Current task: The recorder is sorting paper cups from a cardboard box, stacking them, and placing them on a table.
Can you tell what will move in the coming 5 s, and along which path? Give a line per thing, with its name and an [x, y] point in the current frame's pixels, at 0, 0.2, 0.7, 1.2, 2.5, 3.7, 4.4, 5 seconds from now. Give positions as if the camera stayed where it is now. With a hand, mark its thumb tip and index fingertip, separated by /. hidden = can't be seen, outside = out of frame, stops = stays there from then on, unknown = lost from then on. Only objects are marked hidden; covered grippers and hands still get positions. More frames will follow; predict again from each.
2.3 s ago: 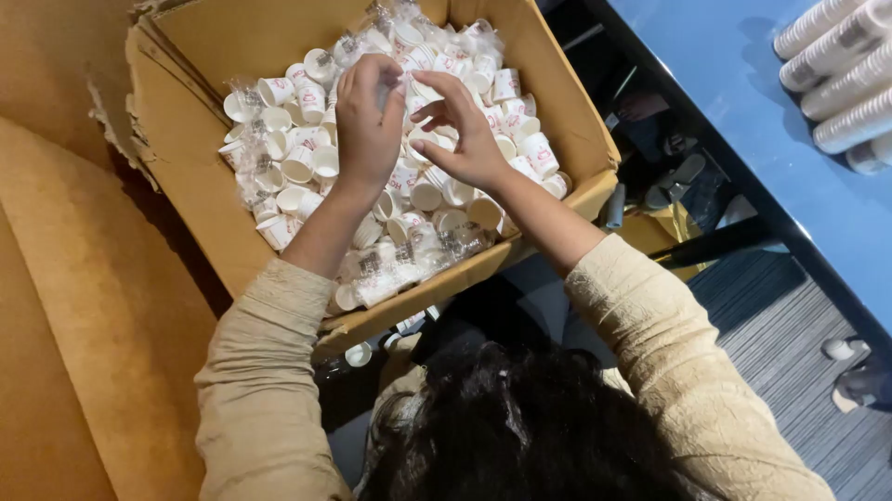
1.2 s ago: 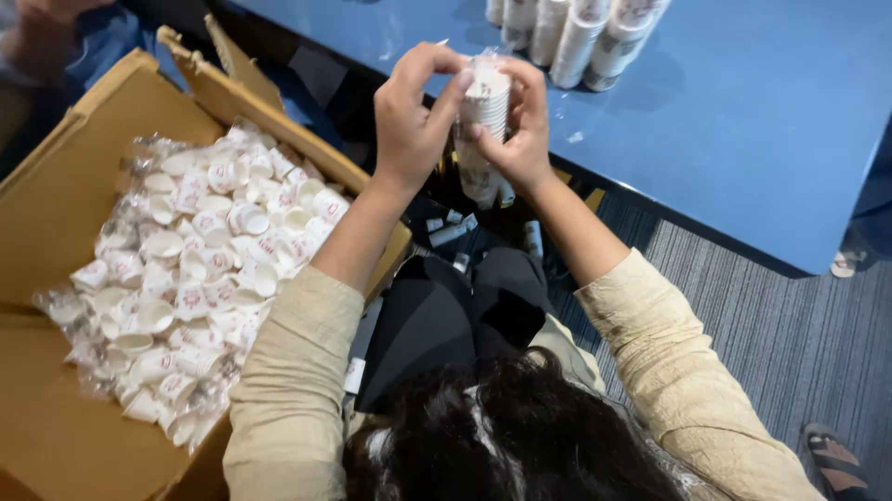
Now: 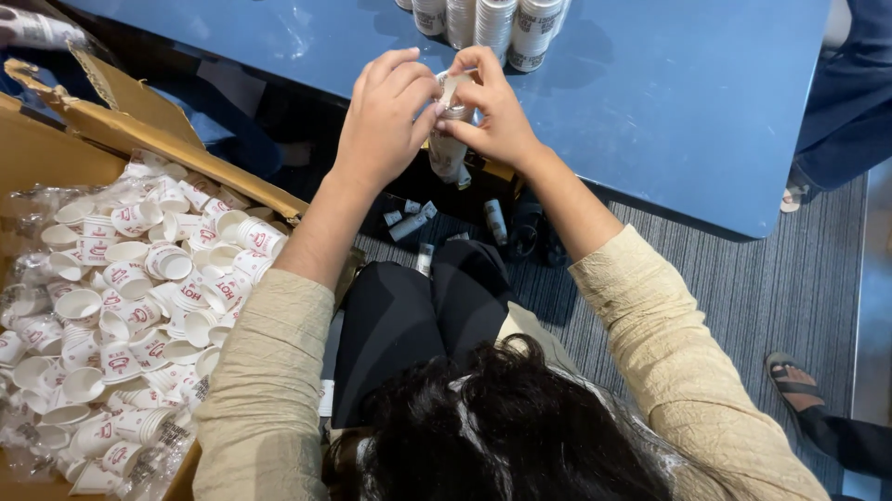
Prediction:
plastic-wrapped stack of paper cups: [450, 132] [446, 137] [439, 100] [471, 101] [247, 276] [247, 276] [247, 276] hidden
tall stack of paper cups: hidden hidden hidden hidden hidden [108, 322] [139, 322] [140, 314]
short stack of paper cups: hidden hidden hidden hidden hidden [150, 250] [127, 305] hidden
left hand: [439, 109]/[434, 91] [441, 110]/[441, 92] [438, 92]/[410, 45] [498, 150]/[470, 78] [126, 284]/[119, 265] [106, 311]/[96, 307] [125, 317]/[102, 294] [171, 314]/[118, 292]
right hand: [438, 124]/[454, 104] [439, 123]/[449, 69] [480, 139]/[509, 79] [482, 147]/[497, 104] [138, 286]/[128, 280] [167, 270]/[133, 228] [143, 290]/[140, 292] [150, 273]/[150, 243]

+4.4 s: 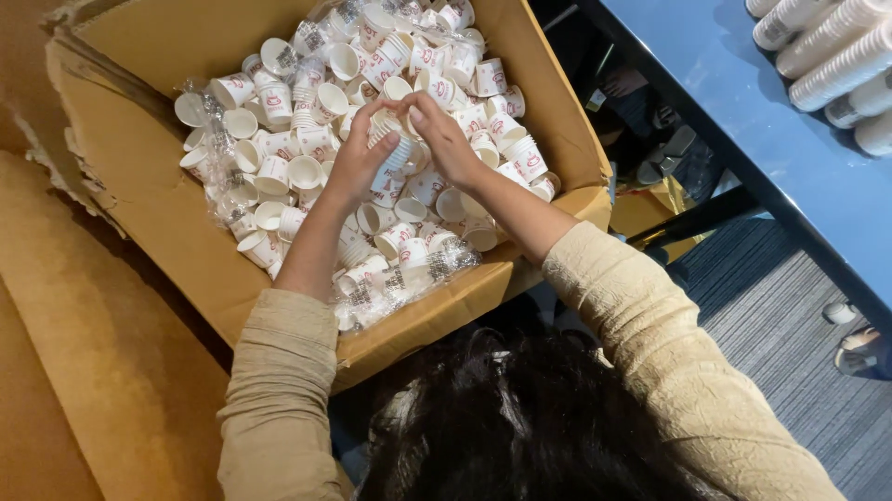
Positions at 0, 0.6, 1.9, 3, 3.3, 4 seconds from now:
tall stack of paper cups: [389, 145] [381, 140] [391, 136] [398, 127] [386, 124] [383, 127]
white paper cup with red print: hidden [423, 101] [399, 104] hidden hidden hidden
white paper cup with red print: hidden hidden hidden [415, 92] [390, 99] hidden
left hand: [391, 134]/[378, 106] [402, 153]/[375, 112] [404, 160]/[386, 88] [419, 147]/[364, 77] [403, 156]/[369, 82] [406, 141]/[370, 74]
right hand: [406, 119]/[396, 120] [410, 109]/[417, 84] [408, 124]/[407, 97] [442, 63]/[428, 57] [405, 98]/[393, 99] [407, 135]/[383, 84]

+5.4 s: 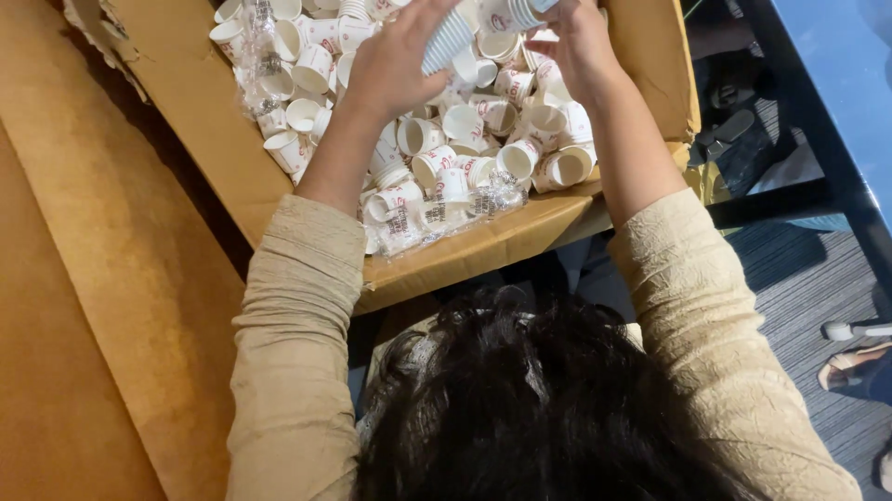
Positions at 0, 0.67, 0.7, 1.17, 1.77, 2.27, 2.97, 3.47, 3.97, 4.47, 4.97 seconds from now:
tall stack of paper cups: [443, 45] [473, 53] [474, 53] [438, 32] [443, 29] [459, 49] [451, 85] [479, 40] [536, 7] outside outside
clear plastic sleeve with black print: [443, 213] [443, 213] [443, 213] [443, 213] [443, 213] [443, 213] [443, 213] [443, 213] [458, 211] outside [459, 8]
short stack of paper cups: [513, 14] [493, 31] [494, 30] hidden hidden hidden hidden hidden hidden hidden hidden
short stack of paper cups: hidden hidden hidden [548, 24] [547, 21] outside [481, 31] hidden hidden hidden hidden
left hand: [443, 73]/outside [469, 92]/[485, 6] [468, 91]/[487, 2] [447, 63]/outside [451, 57]/outside [453, 91]/outside [450, 48]/[469, 2] [461, 3]/outside [473, 193]/[460, 174] [428, 16]/[432, 7] [433, 32]/[449, 10]
right hand: [546, 4]/[532, 15] [518, 24]/outside [519, 27]/outside [516, 84]/[497, 46] [508, 60]/[507, 25] outside [494, 50]/[480, 14] [463, 94]/outside [503, 25]/outside outside [512, 25]/outside

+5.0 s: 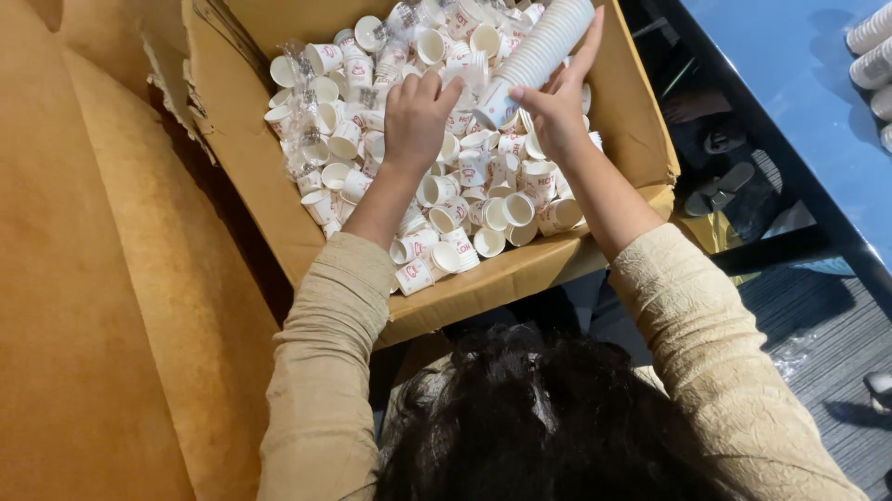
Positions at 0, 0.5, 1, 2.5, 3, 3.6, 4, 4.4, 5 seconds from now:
tall stack of paper cups: [537, 58] [590, 29] [585, 28] [536, 41] [521, 50] [520, 52] [504, 57] [450, 81] [419, 105]
clear plastic sleeve with black print: [460, 86] [449, 74] [455, 93] [457, 103] [460, 103] [455, 104] [455, 95] [405, 86] [384, 102]
left hand: [445, 102]/[459, 84] [412, 124]/[416, 78] [411, 103]/[420, 66] [456, 86]/[450, 99] [458, 76]/[453, 96] [469, 154]/[446, 72] [482, 107]/[458, 56] [451, 90]/[431, 45] [473, 108]/[480, 73]
right hand: [512, 93]/[602, 14] [569, 43]/[659, 15] [574, 44]/[649, 15] [499, 75]/[612, 9] [476, 108]/[591, 24] [484, 98]/[602, 11] [483, 92]/[563, 39] [470, 109]/[488, 83] [450, 142]/[463, 128]

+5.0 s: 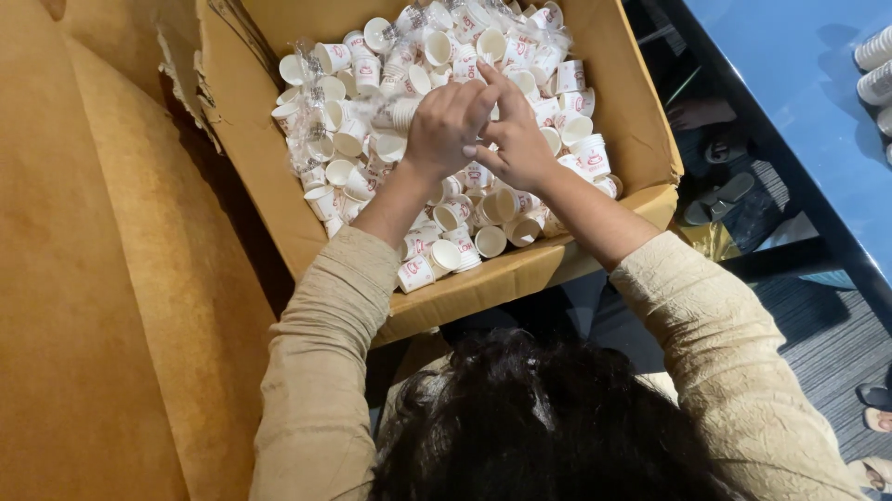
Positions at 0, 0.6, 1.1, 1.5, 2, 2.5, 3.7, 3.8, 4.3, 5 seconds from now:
tall stack of paper cups: [435, 114] [469, 111] [469, 112] [468, 111] [471, 136] [479, 162] [460, 148] [453, 127] [446, 104] [469, 122]
clear plastic sleeve with black print: [404, 111] [460, 116] [460, 118] [468, 116] [468, 142] [479, 159] [462, 141] [459, 118] [463, 91] [475, 118]
left hand: [487, 119]/[497, 86] [473, 145]/[461, 97] [478, 135]/[469, 87] [488, 138]/[478, 71] [498, 140]/[490, 87] [483, 110]/[490, 100] [459, 60]/[456, 58] [458, 70]/[451, 45] [457, 140]/[444, 77] [482, 150]/[475, 102]
right hand: [464, 151]/[477, 139] [499, 101]/[484, 100] [476, 139]/[466, 127] [492, 115]/[497, 105] [514, 84]/[513, 79] [504, 93]/[514, 85] [474, 141]/[475, 119] [487, 115]/[499, 99] [542, 74]/[550, 58] [476, 149]/[491, 142]

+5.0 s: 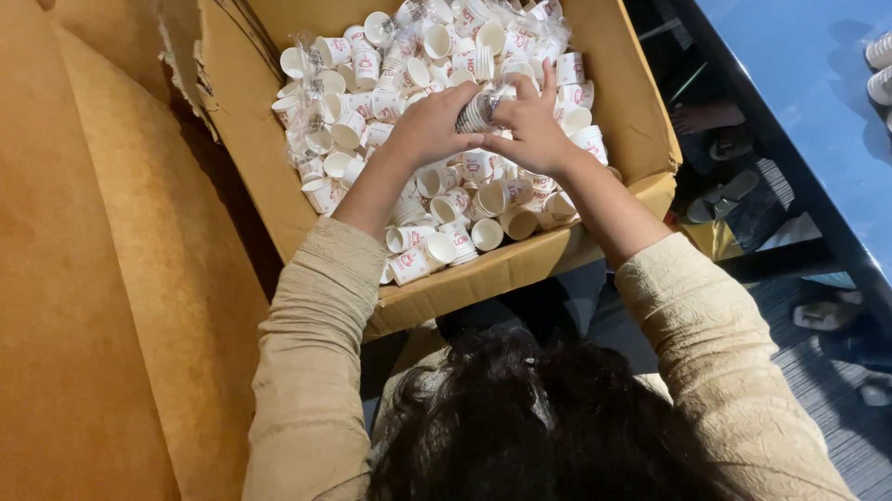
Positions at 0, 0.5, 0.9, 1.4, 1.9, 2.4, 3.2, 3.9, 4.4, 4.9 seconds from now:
tall stack of paper cups: [471, 114] [471, 101] [480, 99] [487, 108] [487, 130] [491, 132] [514, 140] [497, 195] [483, 201] [487, 174]
clear plastic sleeve with black print: [477, 110] [476, 97] [483, 95] [492, 103] [488, 122] [494, 125] [517, 130] [499, 187] [485, 194] [488, 169]
left hand: [484, 143]/[477, 94] [483, 129]/[465, 79] [493, 128]/[480, 72] [489, 134]/[491, 77] [503, 120]/[493, 57] [489, 99]/[477, 87] [500, 106]/[505, 83] [499, 147]/[503, 136] [484, 154]/[486, 148] [483, 125]/[477, 109]
right hand: [478, 142]/[493, 134] [503, 103]/[517, 99] [498, 116]/[508, 99] [524, 86]/[530, 74] [509, 99]/[509, 84] [476, 133]/[523, 39] [503, 108]/[567, 26] [510, 109]/[510, 135] [500, 150]/[496, 158] [496, 131]/[495, 118]

